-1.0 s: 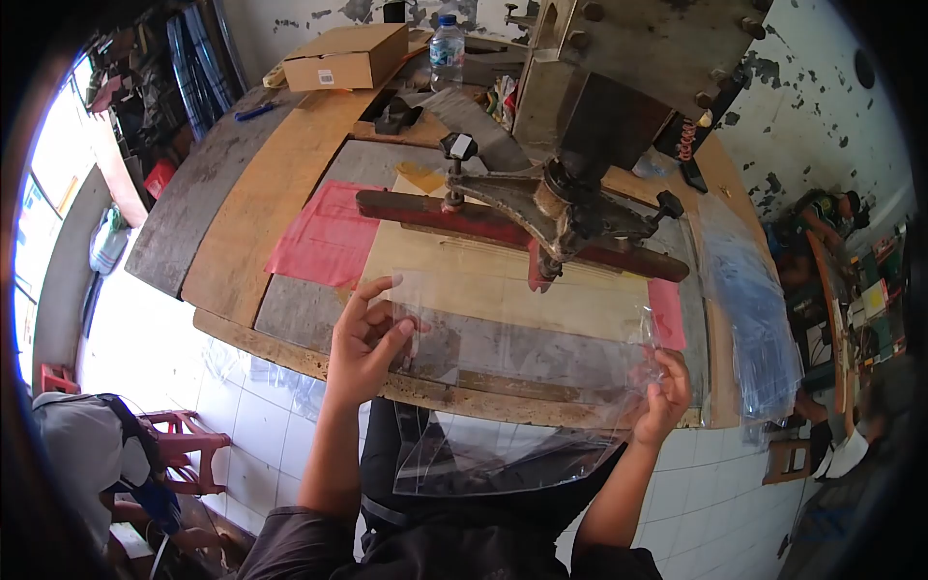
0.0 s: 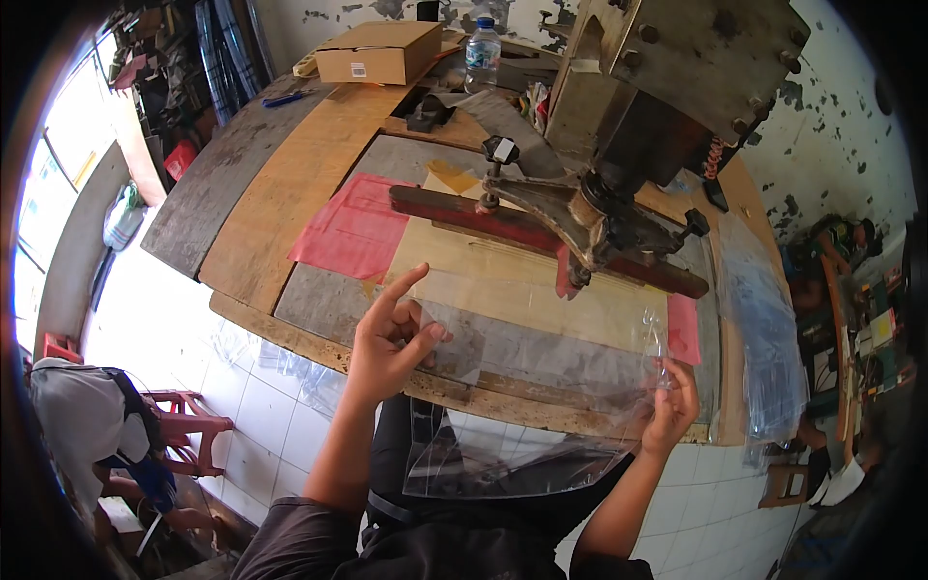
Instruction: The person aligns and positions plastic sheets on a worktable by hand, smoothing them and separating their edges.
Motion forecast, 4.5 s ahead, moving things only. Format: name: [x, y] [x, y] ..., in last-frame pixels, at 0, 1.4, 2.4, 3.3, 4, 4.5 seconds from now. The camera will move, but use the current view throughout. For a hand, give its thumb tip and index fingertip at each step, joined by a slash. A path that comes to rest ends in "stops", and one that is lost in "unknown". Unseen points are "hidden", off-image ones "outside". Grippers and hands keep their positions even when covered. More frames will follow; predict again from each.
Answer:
clear plastic sheet: [525, 383] [539, 393] stops
left hand: [435, 327]/[418, 267] [436, 320]/[437, 287] [439, 317]/[437, 284] [444, 321]/[429, 274] stops
right hand: [658, 392]/[662, 364] [679, 412]/[644, 351] [622, 425]/[641, 362] [667, 391]/[673, 349] stops

